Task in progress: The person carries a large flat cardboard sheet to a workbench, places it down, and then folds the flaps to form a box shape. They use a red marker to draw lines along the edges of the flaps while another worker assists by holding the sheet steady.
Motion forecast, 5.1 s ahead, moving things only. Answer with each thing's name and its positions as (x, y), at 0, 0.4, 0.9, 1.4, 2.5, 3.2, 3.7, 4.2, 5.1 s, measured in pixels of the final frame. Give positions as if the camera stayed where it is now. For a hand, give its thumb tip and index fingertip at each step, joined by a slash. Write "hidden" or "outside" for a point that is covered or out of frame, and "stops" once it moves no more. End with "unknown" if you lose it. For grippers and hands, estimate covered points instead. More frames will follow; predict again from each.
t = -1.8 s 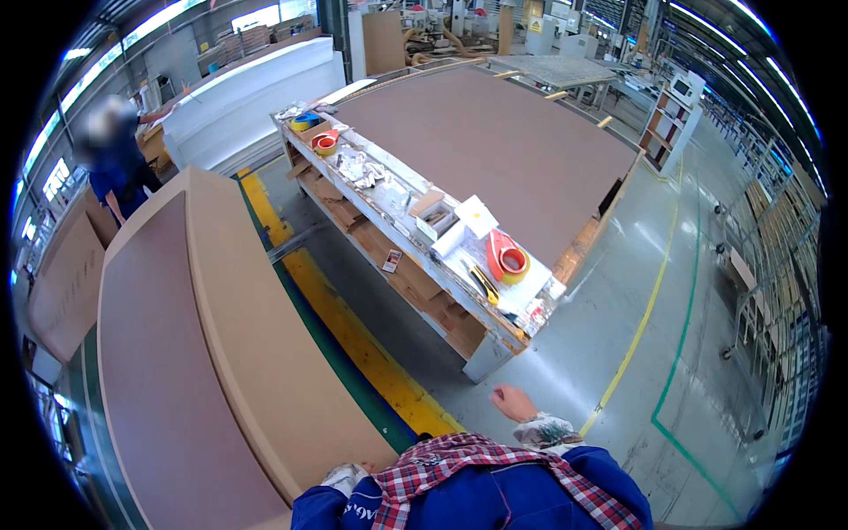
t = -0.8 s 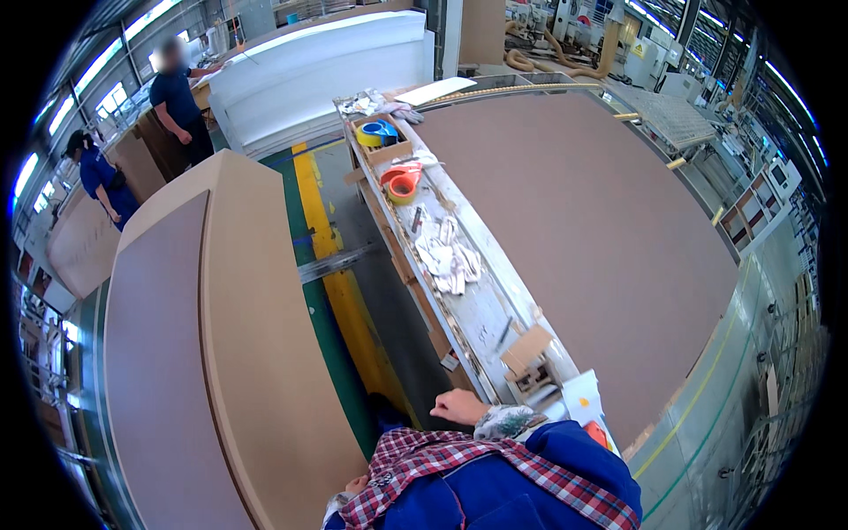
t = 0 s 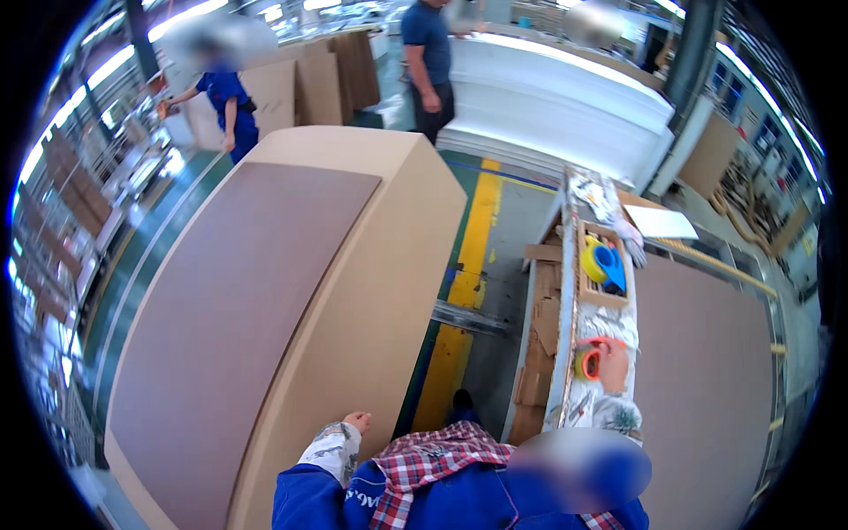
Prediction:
thin metal scraper blade: hidden hidden hidden hidden (376, 215) (361, 219) (379, 187) (356, 231) (382, 181)
left hand: (367, 415)/(369, 419) (376, 462)/(377, 467) (385, 397)/(381, 401) (371, 329)/(370, 328) (280, 313)/(264, 314) (276, 319)/(261, 317) stops
right hand: (602, 349)/(603, 343) (611, 337)/(610, 332) (615, 344)/(619, 339) (616, 292)/(618, 293) (382, 210)/(371, 215) (366, 219)/(367, 217) (379, 191)/(379, 191) (360, 233)/(358, 231) (385, 186)/(386, 185)

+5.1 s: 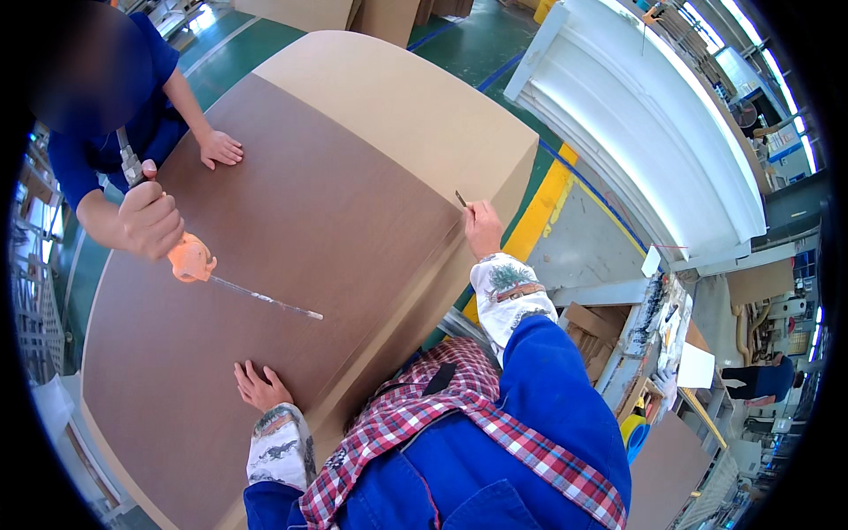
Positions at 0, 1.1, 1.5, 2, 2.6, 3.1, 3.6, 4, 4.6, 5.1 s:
thin metal scraper blade: (462, 201) (457, 210) (382, 309) (437, 235) (483, 195) (352, 351) (418, 263) (316, 381) (275, 447) (304, 405)
right hand: (465, 213)/(467, 211) (461, 216)/(461, 215) (392, 307)/(391, 305) (449, 234)/(450, 233) (481, 205)/(484, 204) (367, 349)/(360, 344) (422, 275)/(417, 263) (334, 385)/(325, 377) (291, 446)/(277, 438) (314, 411)/(307, 402)

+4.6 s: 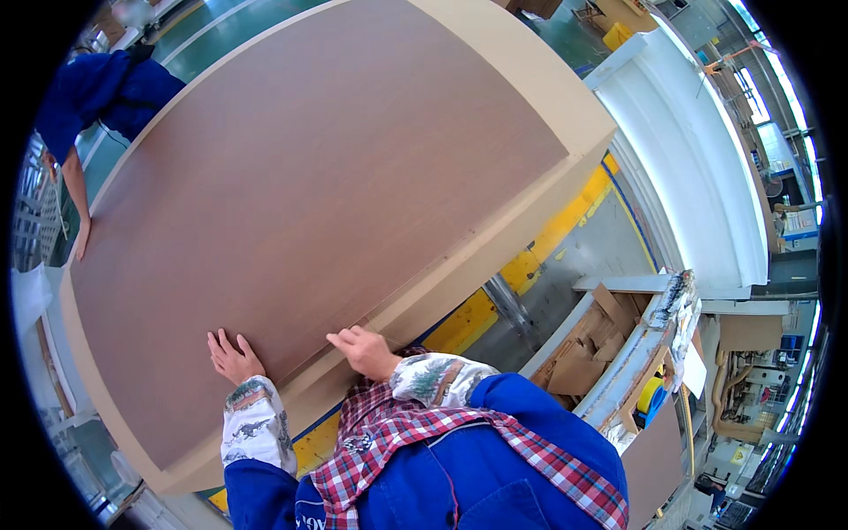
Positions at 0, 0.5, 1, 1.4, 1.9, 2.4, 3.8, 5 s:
thin metal scraper blade: (331, 338) (385, 289) (342, 321) (311, 344) (367, 306) (347, 317) (278, 365) (218, 416)
left hand: (237, 338)/(218, 331) (237, 339)/(219, 332) (238, 338)/(220, 329) (241, 334)/(224, 326) (188, 389)/(173, 382) (191, 388)/(176, 381) (184, 397)/(174, 385) (160, 415)/(149, 407)
right hand: (351, 339)/(339, 326) (395, 299)/(391, 286) (476, 227)/(474, 220) (325, 352)/(317, 340) (365, 316)/(365, 307) (339, 331)/(341, 331) (276, 377)/(279, 375) (228, 424)/(221, 416)

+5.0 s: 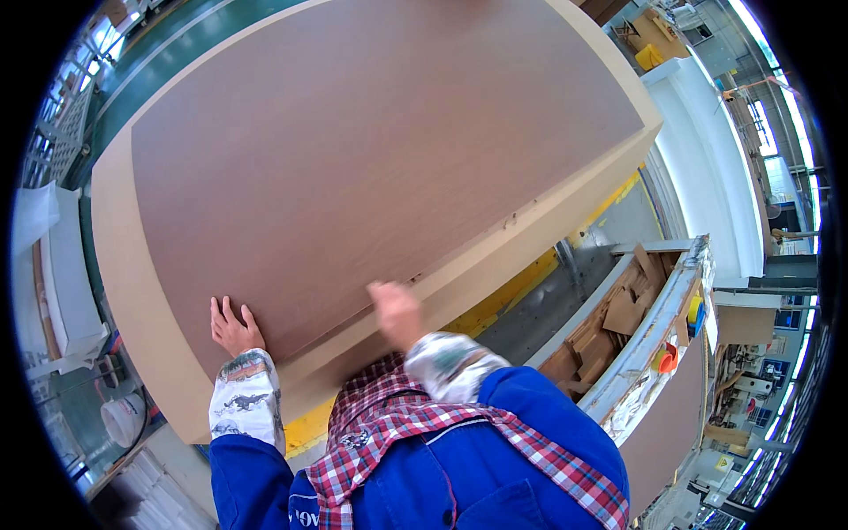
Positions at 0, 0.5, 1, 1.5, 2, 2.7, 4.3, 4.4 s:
thin metal scraper blade: (372, 286) (462, 237) (343, 308) (324, 319) (462, 242) (436, 255) (208, 409) (207, 410)
left hand: (241, 308)/(224, 299) (244, 308)/(226, 297) (224, 308)/(216, 291) (213, 307)/(204, 290) (210, 311)/(201, 292) (210, 311)/(200, 293) (214, 304)/(209, 287) (214, 304)/(208, 287)
right hand: (386, 296)/(379, 285) (457, 250)/(455, 242) (345, 319)/(344, 312) (340, 326)/(331, 316) (459, 252)/(461, 248) (432, 268)/(434, 259) (228, 406)/(218, 398) (216, 415)/(206, 408)

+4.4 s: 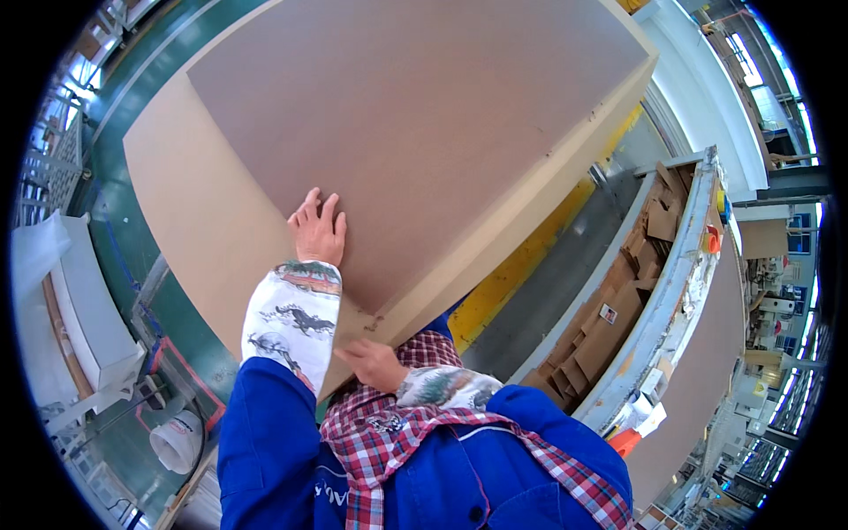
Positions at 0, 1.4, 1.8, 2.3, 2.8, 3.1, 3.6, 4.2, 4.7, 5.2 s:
thin metal scraper blade: (341, 351) (557, 187) (539, 270) (641, 322) hidden hidden hidden hidden hidden hidden
red marker: hidden hidden hidden hidden hidden hidden hidden hidden (706, 236) (735, 190)
left hand: (339, 217)/(333, 197) (330, 219)/(324, 198) (426, 242)/(417, 211) (500, 129)/(504, 107) (555, 119)/(555, 99) (554, 101)/(552, 86) (587, 80)/(585, 66) (588, 83)/(591, 68) (610, 73)/(607, 61) (631, 62)/(629, 54)
right hand: (353, 356)/(340, 348) (553, 187)/(554, 191) (536, 278)/(533, 272) (633, 325)/(632, 324) (639, 338)/(634, 343) (661, 287)/(655, 291) (704, 222)/(702, 228) (716, 205)/(714, 207) (705, 238)/(707, 237) (739, 188)/(741, 192)

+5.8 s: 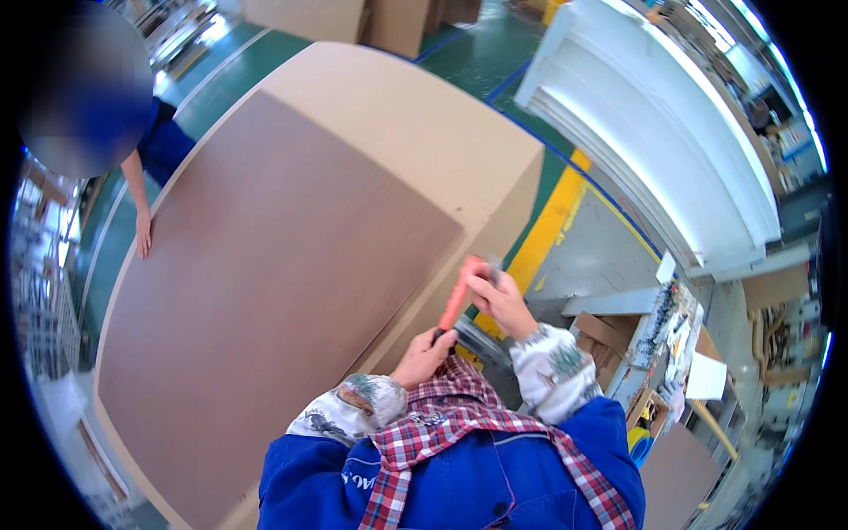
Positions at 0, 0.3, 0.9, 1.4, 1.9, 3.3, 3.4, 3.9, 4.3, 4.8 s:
thin metal scraper blade: (493, 270) (374, 258) (366, 264) stops
red marker: (456, 299) (390, 356) (454, 327) (510, 249) (503, 250) (454, 300) (450, 306) (400, 366) (358, 411) (310, 460)
black marker cap: (437, 337) (394, 399) (437, 366) (309, 335) (289, 332) (298, 327) (297, 329) (216, 456) (216, 456) (221, 448)
left hand: (453, 334)/(452, 342) (407, 391)/(407, 399) (450, 368)/(443, 374) (316, 324)/(317, 333) (288, 324)/(287, 334) (297, 319)/(295, 327) (297, 321)/(297, 331) (214, 446)/(213, 450) (214, 451)/(213, 454) (218, 445)/(217, 446)
right hand: (473, 276)/(467, 277) (366, 256)/(378, 260) (433, 344)/(437, 357) (491, 246)/(485, 246) (479, 239)/(480, 241) (432, 289)/(438, 284) (426, 296)/(432, 291) (376, 356)/(381, 351) (334, 401)/(341, 395) (289, 452)/(295, 447)

